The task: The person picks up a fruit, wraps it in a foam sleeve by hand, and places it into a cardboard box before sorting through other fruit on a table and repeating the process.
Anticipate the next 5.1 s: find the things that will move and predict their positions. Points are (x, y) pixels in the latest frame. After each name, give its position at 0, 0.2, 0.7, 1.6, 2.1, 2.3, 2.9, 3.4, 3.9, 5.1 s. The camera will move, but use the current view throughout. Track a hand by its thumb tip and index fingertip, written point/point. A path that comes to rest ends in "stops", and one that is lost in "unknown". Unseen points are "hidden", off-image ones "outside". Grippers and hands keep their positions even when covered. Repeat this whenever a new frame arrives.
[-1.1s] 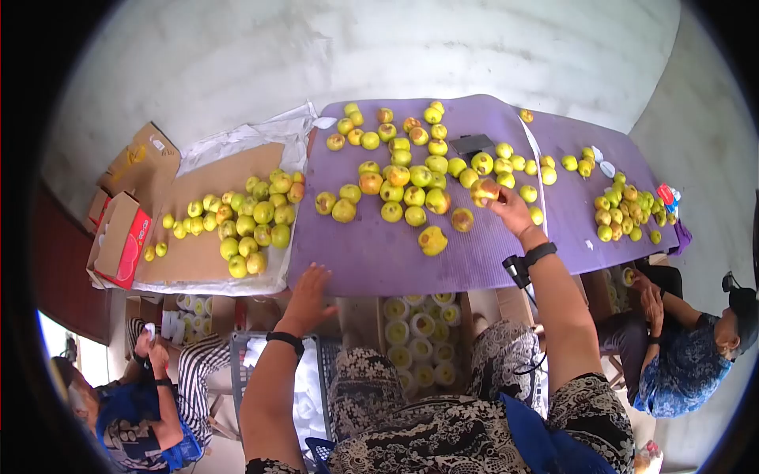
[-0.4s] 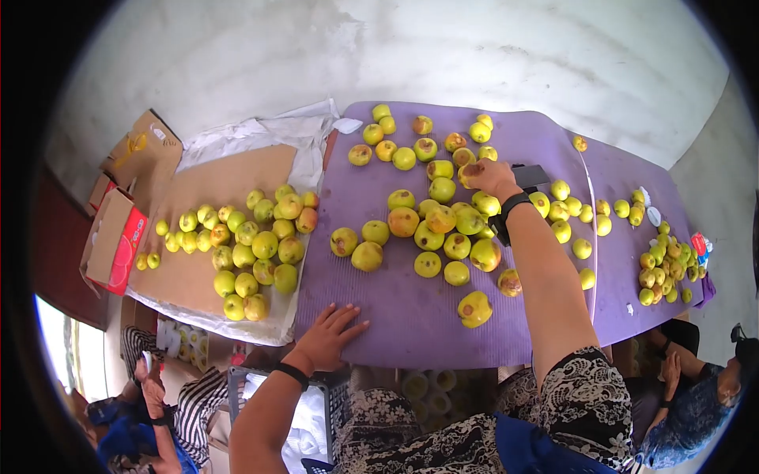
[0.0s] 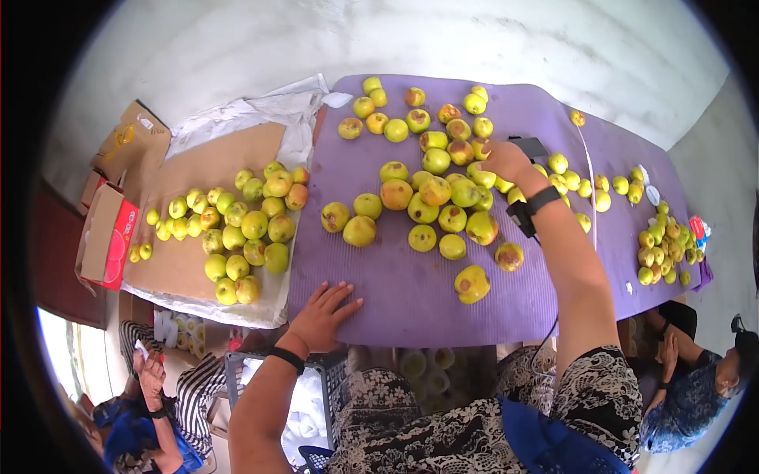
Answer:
yellow apple with brown patch: (510, 256) (510, 256) (508, 220) (413, 150) stops
left hand: (342, 344)/(361, 303) (344, 345)/(363, 303) (339, 341)/(360, 301) (338, 338)/(357, 302) (343, 340)/(362, 304) (343, 352)/(339, 315) (310, 468)/(297, 454) (330, 454)/(332, 448) (335, 460)/(333, 451) outside
right hand: (479, 166)/(485, 147) (516, 250)/(514, 234) (509, 238)/(509, 205) (416, 156)/(411, 130) (530, 350)/(530, 347) (568, 385)/(566, 386) (560, 450)/(567, 441) (568, 449)/(573, 439) outside/(527, 462) outside

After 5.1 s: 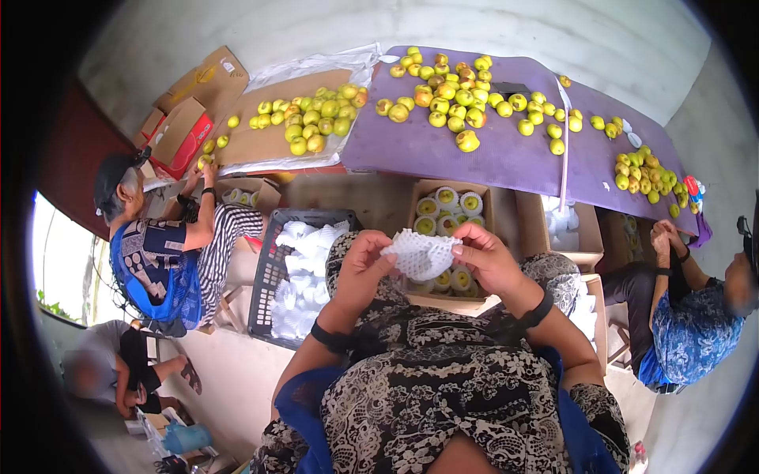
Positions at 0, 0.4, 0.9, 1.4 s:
white foam net sleeve: (421, 255) (439, 273) (431, 275) (454, 236)
left hand: (393, 259)/(392, 240) (409, 266)/(419, 255) (402, 255)/(406, 239) (417, 248)/(410, 222)
right hand: (453, 252)/(452, 244) (447, 261)/(449, 258) (449, 276)/(448, 259) (476, 235)/(480, 223)

